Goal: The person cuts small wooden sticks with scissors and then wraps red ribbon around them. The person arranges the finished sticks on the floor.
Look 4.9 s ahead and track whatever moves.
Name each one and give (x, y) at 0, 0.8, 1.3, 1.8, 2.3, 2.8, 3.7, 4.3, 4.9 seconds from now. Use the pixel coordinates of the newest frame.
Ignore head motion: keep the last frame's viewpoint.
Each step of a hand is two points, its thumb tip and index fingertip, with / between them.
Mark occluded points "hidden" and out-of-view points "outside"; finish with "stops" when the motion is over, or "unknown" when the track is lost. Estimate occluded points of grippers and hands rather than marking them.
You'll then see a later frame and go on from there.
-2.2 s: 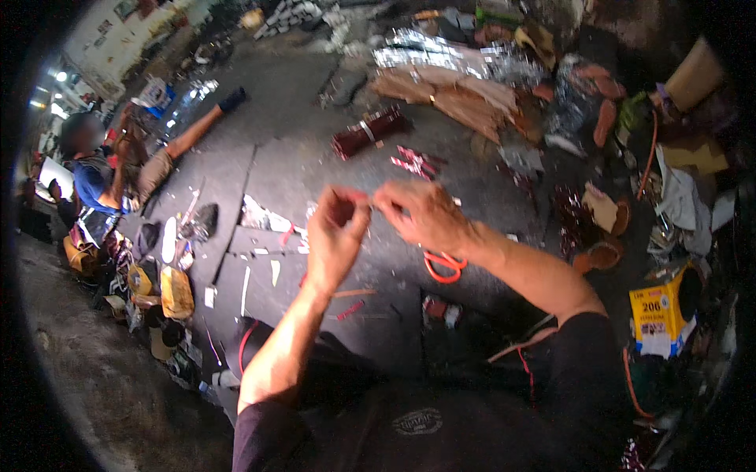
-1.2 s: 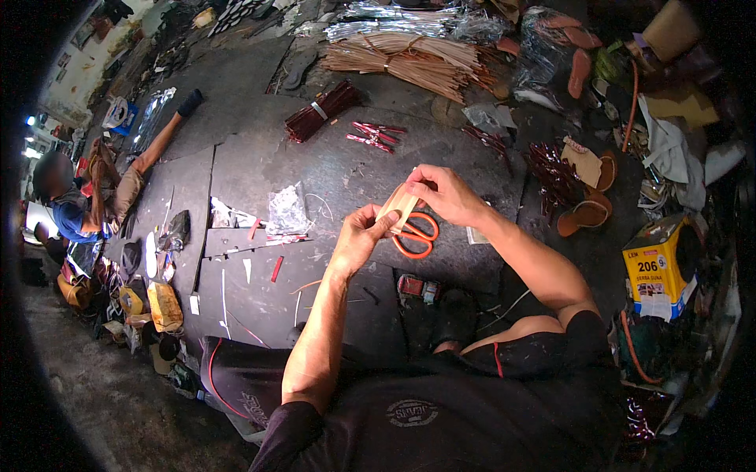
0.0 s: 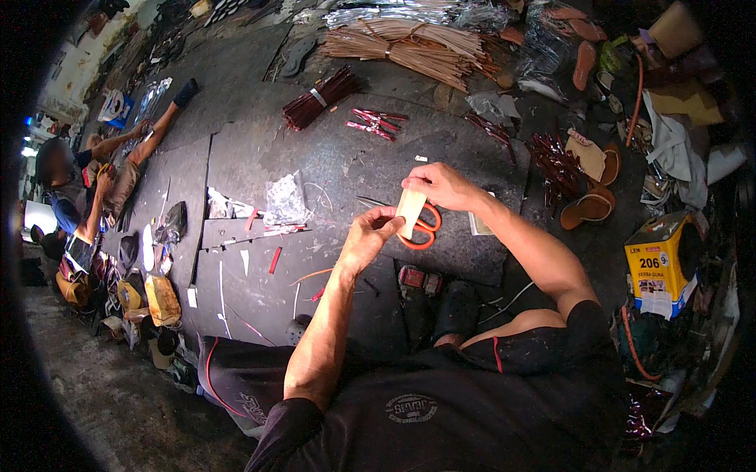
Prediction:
orange-handled scissors: (410, 221) (401, 213) (387, 228) (373, 229) (373, 228) (374, 227) (379, 234) (379, 232) (373, 229)
wide tan strip: (409, 212) (300, 146) (275, 155) (292, 162) (298, 164) (305, 166) (307, 176) (317, 181) (336, 189)
left hand: (400, 218)/(400, 217) (297, 165)/(299, 163) (272, 175)/(270, 170) (291, 182)/(284, 179) (297, 183)/(288, 176) (305, 188)/(290, 175) (289, 183)/(294, 196) (300, 186)/(310, 195) (307, 188)/(322, 196)
right hand: (406, 183)/(411, 188) (419, 226)/(421, 215) (400, 264)/(384, 237) (376, 255)/(381, 242) (378, 261)/(378, 237) (381, 260)/(382, 238) (382, 266)/(386, 243) (378, 264)/(385, 242) (374, 265)/(381, 238)

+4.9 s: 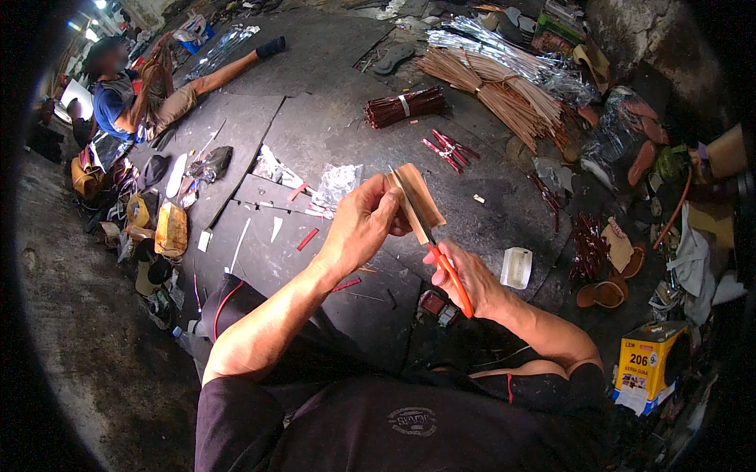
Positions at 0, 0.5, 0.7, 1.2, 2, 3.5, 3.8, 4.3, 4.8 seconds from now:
orange-handled scissors: (432, 247) (456, 231) (458, 210) (498, 207) (458, 202) (428, 245) stops
wide tan strip: (418, 198) (366, 160) (366, 160) (343, 170) (408, 189) (381, 162) (381, 164) (378, 165) (385, 170)
narrow tan strip: hidden (405, 206) (428, 226) (439, 193) stops
left hand: (396, 186)/(401, 199) (394, 183)/(398, 198) (418, 209)/(422, 221) (342, 185)/(338, 175) (402, 185)/(397, 188) (382, 179)/(383, 190) (383, 180)/(383, 191) (380, 182)/(380, 193) (388, 186)/(386, 200)
right hand: (427, 279)/(436, 257) (444, 255)/(451, 245) (441, 238)/(449, 224) (489, 222)/(496, 221) (437, 230)/(447, 222) (428, 278)/(432, 261) (431, 273)/(433, 256) (422, 286)/(432, 260) (425, 281)/(436, 260)

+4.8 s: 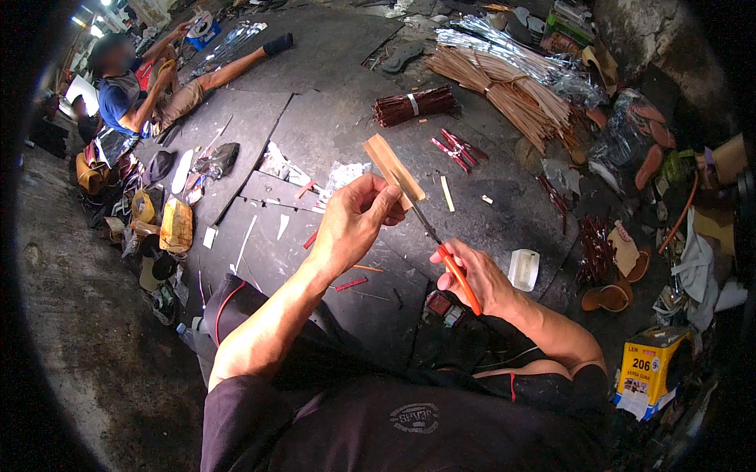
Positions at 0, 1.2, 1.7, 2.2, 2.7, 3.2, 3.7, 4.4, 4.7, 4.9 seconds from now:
orange-handled scissors: (441, 248) (437, 252) (433, 250) (456, 241) (548, 225) (556, 220) stops
wide tan strip: (395, 170) (401, 191) (416, 207) (399, 191) (399, 191) (399, 191) (399, 191) (399, 191) (398, 196) (398, 198)
narrow tan strip: hidden hidden hidden (402, 214) (426, 251) (468, 263) (465, 251) (445, 224) stops
left hand: (398, 187)/(396, 200) (387, 182)/(392, 193) (400, 193)/(400, 212) (395, 197)/(395, 208) (431, 260)/(425, 261) (464, 266)/(462, 265) (450, 259)/(450, 260) (399, 213)/(400, 201) (379, 197)/(383, 190) (379, 194)/(377, 192)
right hand: (433, 282)/(445, 261) (431, 284)/(440, 264) (429, 280)/(438, 262) (450, 263)/(454, 249) (547, 224)/(560, 212) (477, 254)/(475, 253) (483, 241)/(480, 239) (543, 216)/(546, 211) (559, 229)/(564, 217) (550, 232)/(559, 222)

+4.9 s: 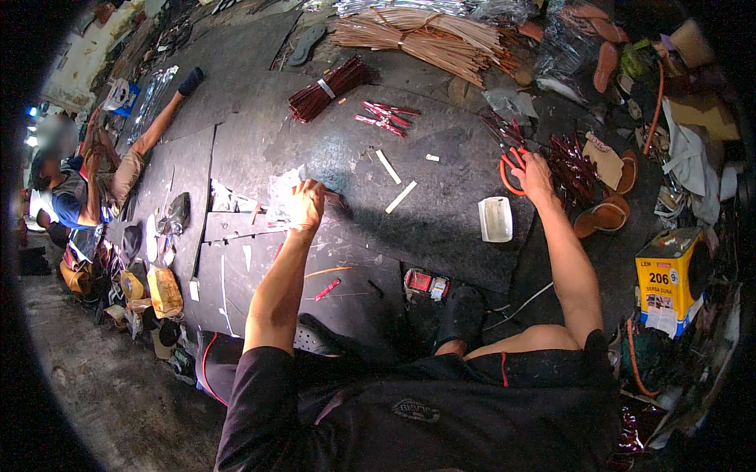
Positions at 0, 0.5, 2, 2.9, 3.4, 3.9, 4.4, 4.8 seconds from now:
orange-handled scissors: (510, 157) (507, 134) (401, 249) (405, 246) (409, 245) (417, 238) (414, 241) (417, 235)
wide tan strip: (328, 195) (328, 175) (244, 241) (256, 231) (259, 235) (270, 243) (262, 256) (286, 267)
left hand: (327, 190)/(324, 187) (333, 170)/(329, 168) (342, 156)/(348, 167) (349, 157)/(357, 166) (353, 159)/(359, 169) (358, 163)/(363, 173) (352, 164)/(356, 173) (368, 170)/(374, 181)
right hand: (519, 168)/(526, 154) (507, 146)/(518, 137) (418, 263)/(417, 234) (425, 263)/(416, 241) (417, 261)/(422, 248) (418, 260)/(423, 241) (416, 265)/(421, 246) (416, 259)/(422, 240)

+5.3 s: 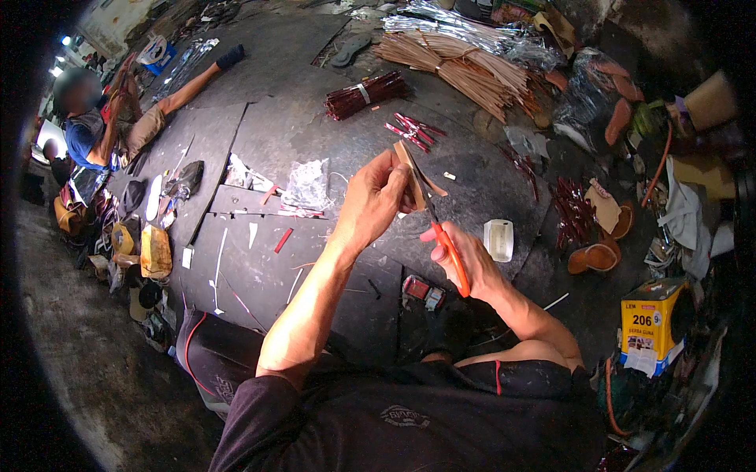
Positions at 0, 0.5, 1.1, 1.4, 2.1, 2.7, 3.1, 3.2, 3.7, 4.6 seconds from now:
orange-handled scissors: (437, 227) (441, 228) (533, 198) (539, 202) stops
wide tan strip: (411, 175) (416, 181) (423, 239) (449, 234) (434, 237) (432, 229) stops
small white plastic tub: (499, 240) (499, 240) (499, 240) (498, 239) (510, 213) stops
left hand: (405, 164)/(407, 181) (409, 169)/(411, 186) (414, 235)/(416, 235) (439, 239)/(439, 231) (415, 237)/(416, 236) (410, 236)/(407, 231) (407, 235)/(402, 229) (407, 235)/(402, 229) (400, 231)/(396, 229) (397, 221)/(400, 221)
right hand: (429, 253)/(432, 239) (435, 247)/(437, 243) (525, 210)/(543, 202) (480, 255)/(516, 215) (494, 233)/(513, 212) (496, 230)/(512, 217) (483, 231)/(482, 220) (462, 241)/(458, 221) (431, 247)/(426, 229) (462, 228)/(471, 223)

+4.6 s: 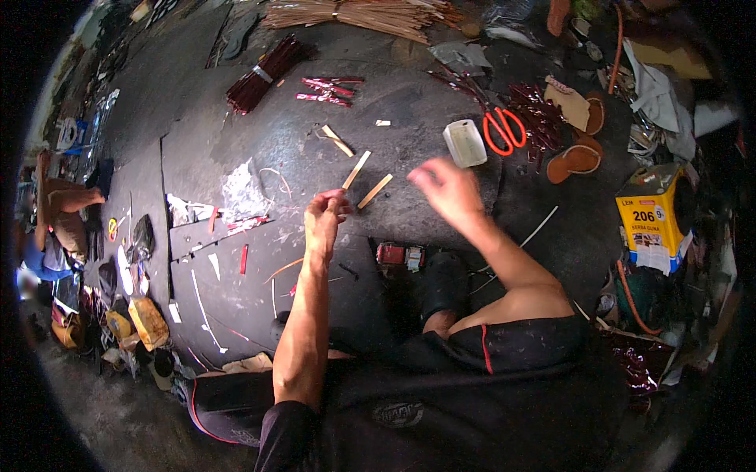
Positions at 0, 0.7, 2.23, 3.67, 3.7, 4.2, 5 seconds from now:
narrow tan strip: (338, 140) (338, 140) (338, 140) (338, 140) (338, 140) (338, 140) (334, 125)
left hand: (342, 195)/(347, 192) (438, 250)/(438, 232) (282, 312)/(274, 273) (325, 219)/(328, 207) (329, 202)/(333, 194) (323, 214)/(324, 210) (318, 246)/(321, 232)
right hand: (415, 178)/(424, 169) (457, 171)/(472, 143) (357, 200)/(347, 187) (407, 164)/(403, 138) (408, 165)/(402, 140) (400, 125)/(397, 102) (356, 132)/(349, 101)

